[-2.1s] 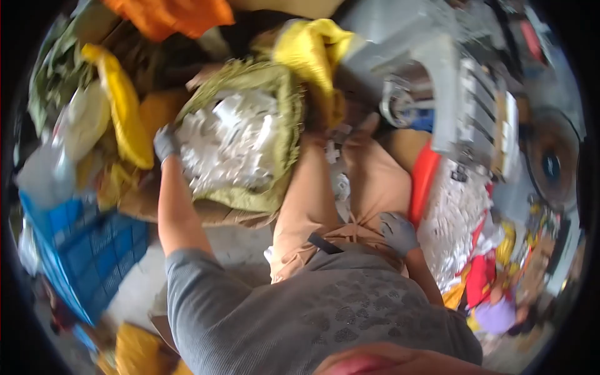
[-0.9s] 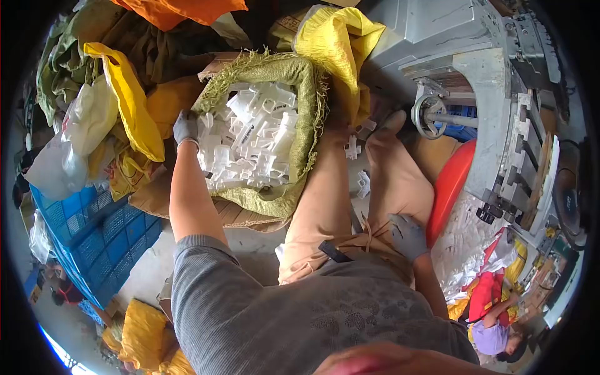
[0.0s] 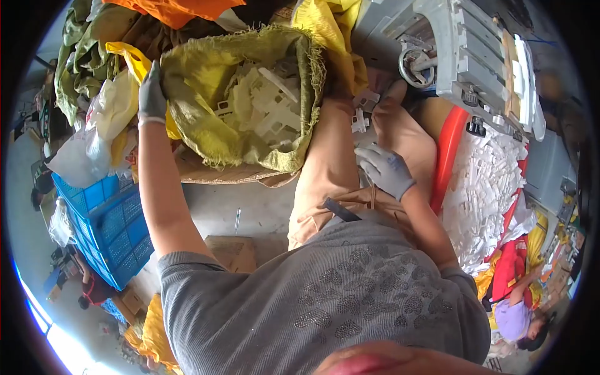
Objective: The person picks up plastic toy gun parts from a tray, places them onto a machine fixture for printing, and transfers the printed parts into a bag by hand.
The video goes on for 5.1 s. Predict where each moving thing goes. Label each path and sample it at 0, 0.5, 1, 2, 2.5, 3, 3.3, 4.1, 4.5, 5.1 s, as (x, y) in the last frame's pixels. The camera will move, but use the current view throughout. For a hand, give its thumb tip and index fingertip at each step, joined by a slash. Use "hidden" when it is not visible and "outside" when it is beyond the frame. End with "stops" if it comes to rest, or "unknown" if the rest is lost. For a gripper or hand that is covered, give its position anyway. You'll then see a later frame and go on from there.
green woven sack: (244, 98) (244, 101) (256, 103) stops
white toy gun shell: hidden hidden hidden hidden (465, 192) (488, 186) (542, 187) (531, 104) stops
left hand: (156, 65)/(165, 61) (184, 121)/(189, 117) (167, 158)/(162, 148) (261, 149)/(261, 138) (253, 201)/(252, 197) (526, 108)/(536, 93) (525, 105)/(534, 90) (252, 129)/(242, 121) (327, 151)/(324, 141) (353, 160)/(352, 151)
right hand: (365, 162)/(360, 152) (285, 176)/(275, 163) (381, 196)/(378, 186) (458, 145)/(457, 139) (462, 197)/(473, 186) (485, 205)/(493, 194) (529, 210)/(538, 196) (526, 172)/(529, 158) (466, 192)/(469, 184) (476, 209)/(490, 200)

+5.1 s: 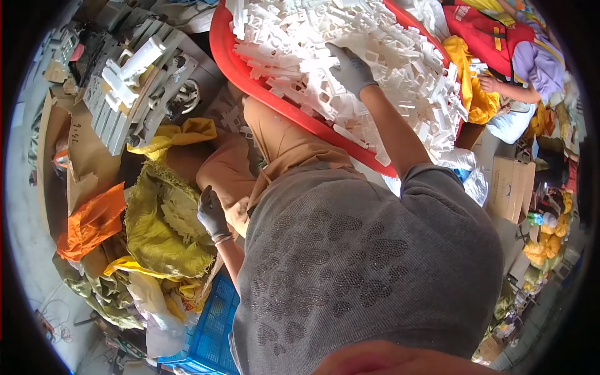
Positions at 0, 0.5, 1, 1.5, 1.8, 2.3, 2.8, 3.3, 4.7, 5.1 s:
white toy gun shell: (128, 75) (128, 75) (128, 75) (131, 74) (112, 100) (156, 226) hidden hidden hidden hidden
white toy gun shell: (321, 64) (301, 93) (303, 88) (300, 65) (242, 21) (144, 62) (134, 70) (134, 70) (144, 65) (119, 152)
white toy gun shell: hidden hidden hidden hidden hidden hidden (307, 75) (285, 69) (282, 52) (148, 53)
left hand: (211, 193)/(209, 188) (211, 198)/(208, 193) (144, 181)/(138, 174) (116, 108)/(103, 98) (112, 140)/(98, 137) (163, 241)/(158, 241) (193, 200)/(191, 197) (195, 202)/(192, 199) (116, 107)/(106, 95) (119, 197)/(106, 194)
right hand: (333, 70)/(327, 48) (316, 106)/(296, 95) (319, 105)/(305, 87) (312, 80)/(301, 59) (255, 43)/(240, 19) (155, 59)/(125, 61) (314, 81)/(312, 65) (303, 70)/(299, 56) (309, 64)/(295, 57) (181, 47)/(163, 30)

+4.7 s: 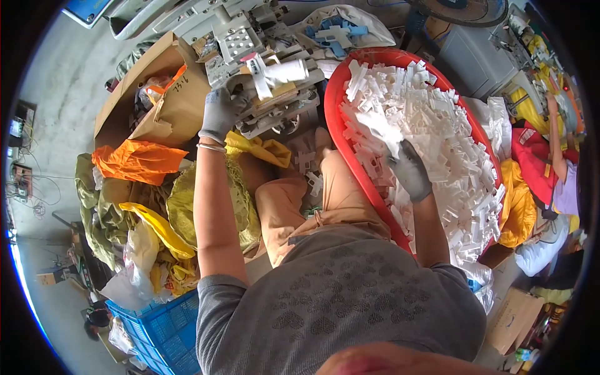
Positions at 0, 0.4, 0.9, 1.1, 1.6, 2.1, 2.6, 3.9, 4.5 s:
white toy gun shell: (272, 75) (214, 127) hidden hidden hidden hidden hidden hidden hidden
white toy gun shell: (382, 129) (297, 73) (271, 78) (274, 78) (274, 78) (274, 78) (274, 78) (206, 137) hidden
white toy gun shell: hidden hidden hidden hidden hidden (408, 156) (381, 136) (278, 70) (273, 82)
left hand: (250, 93)/(247, 78) (206, 157)/(195, 147) (224, 198)/(221, 192) (242, 191)/(241, 185) (257, 195)/(258, 189) (254, 198)/(253, 192) (224, 136)/(221, 127) (199, 159)/(191, 154) (214, 220)/(207, 220)
right hand: (398, 147)/(390, 137) (328, 89)/(321, 67) (318, 88)/(313, 70) (367, 146)/(366, 133) (425, 136)/(441, 129) (414, 163)/(417, 150) (395, 152)/(395, 137) (310, 80)/(299, 63) (346, 98)/(342, 84)

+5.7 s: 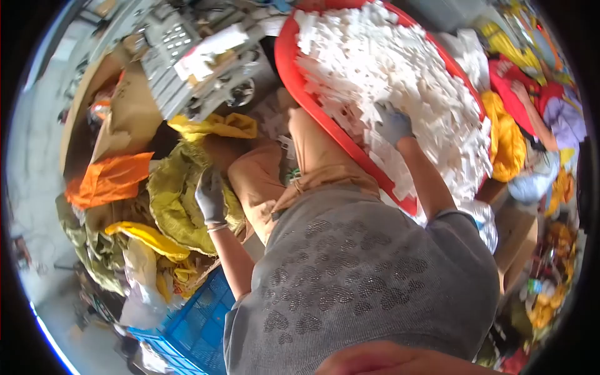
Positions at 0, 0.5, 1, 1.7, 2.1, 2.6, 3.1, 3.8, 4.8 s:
green woven sack: (189, 199) (189, 199) (189, 199) (189, 199) (198, 203) (193, 200) (202, 193) (204, 198) (194, 195)
white toy gun shell: (206, 54) (206, 54) (172, 44) (199, 177) hidden hidden hidden hidden hidden
white toy gun shell: (372, 111) (348, 86) (287, 11) (213, 46) stops
left hand: (214, 172)/(213, 165) (175, 89)/(164, 77) (157, 83)/(151, 76) (199, 197)/(196, 196) (185, 226)/(181, 226) (166, 204)/(166, 203) (160, 190)/(160, 192) (206, 244)/(203, 234) (189, 222)/(190, 214)
right hand: (379, 122)/(376, 104) (361, 102)/(358, 82) (303, 32)/(293, 10) (239, 73)/(218, 55) (341, 117)/(335, 100) (315, 154)/(307, 144) (296, 157)/(292, 152) (304, 165)/(299, 158) (345, 87)/(336, 77)

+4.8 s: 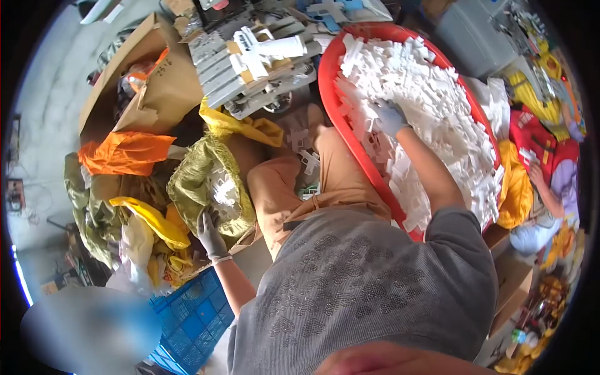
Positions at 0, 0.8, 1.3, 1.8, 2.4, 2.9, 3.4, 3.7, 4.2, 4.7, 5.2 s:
white toy gun shell: (265, 51) (262, 48) (194, 186) hidden hidden hidden hidden hidden hidden hidden hidden
white toy gun shell: (370, 111) (385, 79) (259, 50) (264, 52) stops
white toy gun shell: hidden hidden hidden hidden hidden (411, 117) (393, 135) (380, 112) (388, 123) (375, 111) (386, 113)
left hand: (203, 213)/(206, 206) (241, 69)/(235, 54) (182, 205)/(179, 201) (228, 190)/(226, 185) (256, 186)/(255, 180) (257, 194)/(255, 187) (261, 188)/(258, 181) (255, 192)/(254, 186) (241, 175)/(239, 169) (209, 137)/(207, 129) (230, 82)/(219, 64)
right hand: (378, 116)/(371, 105) (404, 90)/(400, 81) (282, 38)/(280, 38) (378, 65)/(380, 57) (376, 134)/(374, 123) (414, 121)/(421, 113) (399, 152)/(403, 132) (389, 127)/(393, 107) (400, 135)/(394, 129) (392, 128)/(382, 120) (400, 131)/(391, 121)

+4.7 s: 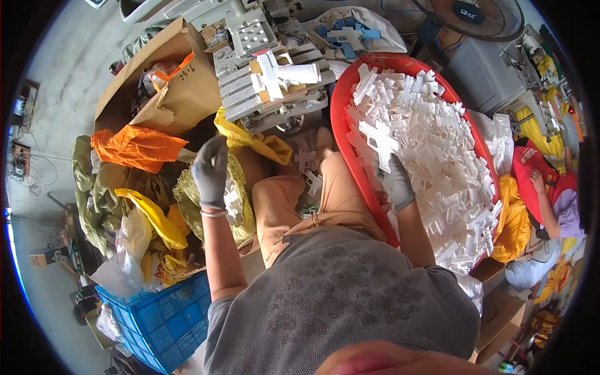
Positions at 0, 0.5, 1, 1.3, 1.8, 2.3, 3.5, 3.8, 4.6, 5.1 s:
white toy gun shell: (281, 75) (281, 75) (284, 73) (247, 84) hidden hidden hidden hidden hidden hidden
white toy gun shell: (380, 141) (389, 143) (387, 124) (354, 70) (276, 73) (285, 76) (285, 76) (285, 76) (193, 179) hidden
white toy gun shell: hidden hidden hidden hidden hidden (383, 159) (389, 147) (390, 141) (280, 72) (274, 69)
left hand: (223, 146)/(221, 139) (249, 99)/(241, 80) (262, 89)/(253, 71) (230, 109)/(219, 96) (202, 208)/(200, 204) (248, 197)/(247, 192) (226, 132)/(222, 121) (260, 90)/(255, 73) (190, 197)/(186, 191) (233, 207)/(233, 203)
right hand: (394, 158)/(385, 150) (401, 161)/(393, 152) (402, 141)/(392, 133) (369, 93)/(365, 78) (307, 78)/(288, 66) (394, 170)/(389, 156) (398, 159)/(403, 143) (399, 156)/(402, 139) (303, 79)/(280, 64) (370, 150)/(369, 141)

